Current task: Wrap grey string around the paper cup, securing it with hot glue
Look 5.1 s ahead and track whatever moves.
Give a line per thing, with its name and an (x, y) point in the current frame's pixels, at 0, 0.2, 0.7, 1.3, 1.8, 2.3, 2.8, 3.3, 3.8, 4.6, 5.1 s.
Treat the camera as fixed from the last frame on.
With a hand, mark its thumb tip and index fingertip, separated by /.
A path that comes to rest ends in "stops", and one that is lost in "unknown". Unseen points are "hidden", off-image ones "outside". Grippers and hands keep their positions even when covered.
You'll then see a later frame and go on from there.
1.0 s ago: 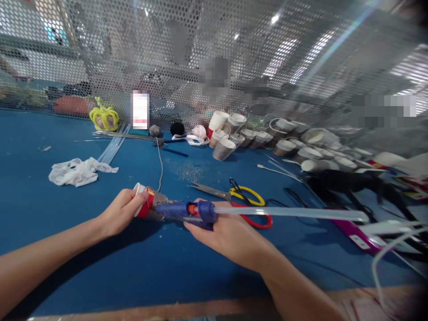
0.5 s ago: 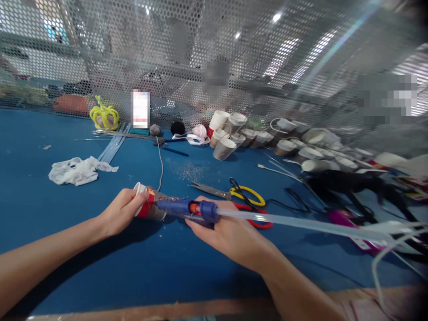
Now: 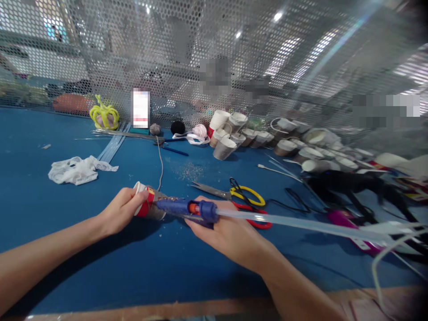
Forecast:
blue hot glue gun: (189, 210) (188, 211) (190, 209) (192, 198) (193, 195) (191, 194) (192, 199) (191, 207) (189, 210) (193, 194) (195, 194)
left hand: (150, 192)/(153, 210) (150, 192)/(150, 212) (150, 193)/(145, 213) (149, 195)/(139, 214) (150, 196)/(141, 216) (149, 196)/(140, 215) (150, 195)/(140, 215) (150, 195)/(147, 215) (149, 195)/(149, 216) (149, 201)/(137, 218) (149, 205)/(138, 223)
right hand: (192, 219)/(199, 226) (191, 220)/(198, 224) (191, 218)/(196, 221) (192, 210)/(197, 217) (191, 208)/(198, 220) (191, 207)/(199, 221) (192, 211)/(204, 224) (192, 219)/(197, 223) (191, 221)/(195, 222) (192, 206)/(200, 220) (194, 207)/(202, 221)

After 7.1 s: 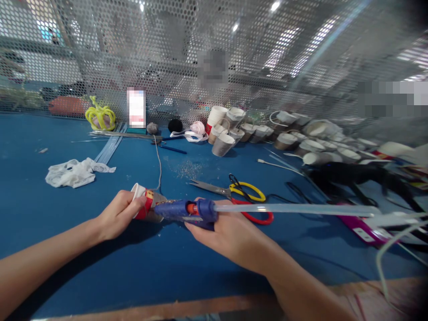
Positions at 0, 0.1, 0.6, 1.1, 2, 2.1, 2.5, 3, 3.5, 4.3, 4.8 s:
red and white paper cup wrapped in grey string: (147, 204) (147, 204) (149, 205) (149, 207) (156, 220) (155, 221) (156, 224) (159, 234) (160, 235) (158, 234) (156, 223)
blue hot glue gun: (186, 211) (186, 211) (199, 180) (196, 154) (193, 165) stops
grey string: (160, 166) (160, 166) (160, 166) (160, 166) (154, 166) (155, 172) (175, 164) (173, 170) (166, 176) (158, 177) (156, 174)
left hand: (148, 197)/(148, 218) (148, 197)/(149, 218) (146, 195)/(136, 214) (147, 200)/(143, 218) (149, 218)/(136, 238) (150, 220)/(137, 239) (154, 207)/(147, 227) (156, 220)/(149, 242) (154, 222)/(146, 249) (148, 223)/(146, 247) (146, 214)/(143, 237)
right hand: (191, 221)/(198, 225) (191, 222)/(198, 226) (196, 195)/(197, 203) (192, 161)/(196, 167) (150, 186)/(144, 194) (150, 188)/(147, 193) (178, 172)/(169, 183) (173, 178)/(172, 190) (167, 186)/(168, 197) (158, 200)/(163, 212) (163, 189)/(162, 204)

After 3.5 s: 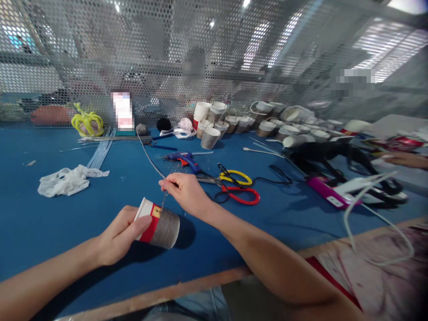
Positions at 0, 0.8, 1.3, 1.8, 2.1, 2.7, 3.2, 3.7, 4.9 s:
red and white paper cup wrapped in grey string: (158, 226) (157, 225) (154, 216) (149, 203) (150, 210) (152, 212) (151, 209) (149, 204) (147, 203)
blue hot glue gun: (184, 160) (184, 160) (184, 160) (184, 160) (184, 160) (184, 160) (184, 158) (187, 163) (186, 193)
grey string: (159, 172) (151, 174) (148, 170) (140, 163) stops
left hand: (152, 215)/(147, 241) (147, 216)/(147, 240) (144, 209)/(143, 231) (144, 192)/(153, 206) (150, 198)/(147, 217) (152, 200)/(148, 219) (149, 198)/(151, 217) (145, 198)/(137, 216) (144, 196)/(138, 215)
right hand: (161, 181)/(163, 192) (154, 196)/(161, 206) (157, 184)/(158, 199) (155, 210)/(151, 189) (155, 202)/(144, 193) (177, 157)/(164, 167) (186, 160)/(186, 157) (186, 178)/(185, 180) (185, 203)/(193, 214)

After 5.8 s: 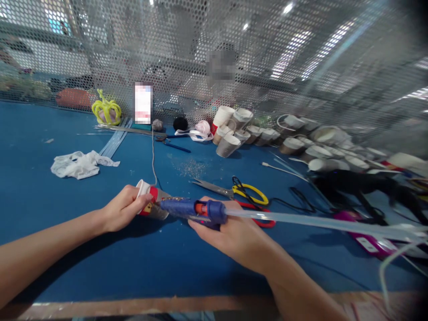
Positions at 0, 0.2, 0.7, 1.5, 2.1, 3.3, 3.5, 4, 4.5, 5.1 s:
blue hot glue gun: (195, 210) (196, 207) (197, 198) (196, 193) (199, 195) (198, 204) (197, 205) (196, 208) (195, 210) (193, 213)
right hand: (193, 218)/(202, 224) (193, 215)/(200, 222) (195, 210)/(200, 218) (194, 206)/(203, 221) (195, 209)/(203, 221) (195, 218)/(201, 222) stops

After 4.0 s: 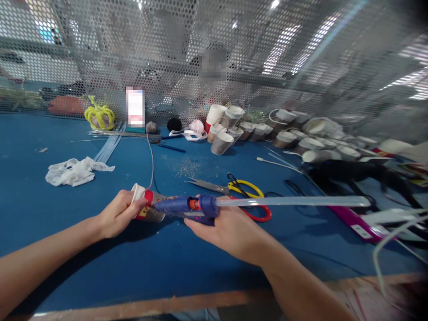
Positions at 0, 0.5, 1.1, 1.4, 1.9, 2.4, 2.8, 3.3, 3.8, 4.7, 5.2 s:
red and white paper cup wrapped in grey string: (148, 204) (148, 204) (148, 203) (148, 203) (148, 203) (147, 200) (147, 200) (149, 202) (155, 210) (157, 188) (157, 190)
blue hot glue gun: (189, 207) (187, 209) (185, 213) (185, 212) (187, 209) (200, 163) (189, 157) (195, 159) stops
grey string: (152, 162) (152, 162) (152, 162) (152, 162) (152, 162) (152, 162) (152, 162) (152, 162) (155, 150) (164, 140) (158, 147)
left hand: (146, 198)/(135, 217) (146, 198)/(139, 219) (145, 196)/(138, 217) (145, 195)/(139, 216) (145, 196)/(137, 216) (144, 195)/(140, 211) (144, 198)/(137, 214) (146, 202)/(139, 219) (152, 208)/(142, 228) (152, 175)/(141, 195) (150, 179)/(136, 202)
right hand: (189, 218)/(195, 221) (189, 219)/(194, 223) (190, 219)/(195, 224) (190, 220)/(196, 225) (190, 219)/(195, 222) (194, 171)/(197, 176) (184, 161)/(189, 171) (159, 167)/(163, 187) (157, 172)/(152, 184) (168, 137)/(168, 149) (160, 147)/(161, 159)

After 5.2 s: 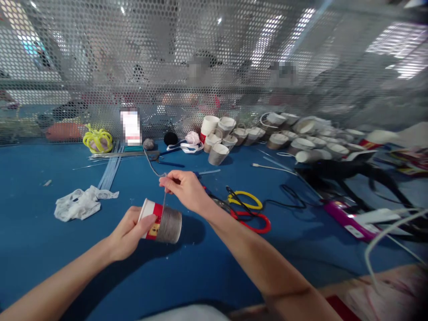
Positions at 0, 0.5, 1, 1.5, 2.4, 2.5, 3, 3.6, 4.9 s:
red and white paper cup wrapped in grey string: (162, 223) (160, 223) (160, 226) (158, 226) (158, 219) (158, 216) (156, 227) (154, 238) (151, 226)
blue hot glue gun: (201, 185) (201, 185) (201, 185) (201, 185) (201, 185) (201, 185) (201, 185) (201, 185) (189, 204)
grey string: (158, 175) (155, 174) (152, 176) (151, 177) (150, 176) (150, 174) (149, 184) stops
left hand: (154, 214)/(144, 237) (152, 216)/(147, 238) (151, 222)/(145, 245) (148, 214)/(141, 239) (149, 215)/(150, 235) (153, 217)/(158, 230) (154, 212)/(157, 223) (159, 224)/(153, 236) (148, 213)/(149, 228)
right hand: (160, 180)/(162, 188) (158, 185)/(162, 195) (153, 196)/(157, 206) (150, 202)/(158, 209) (165, 186)/(160, 203) (171, 187)/(160, 202) (159, 241)/(160, 212) (152, 263)/(149, 223) (188, 222)/(189, 225)

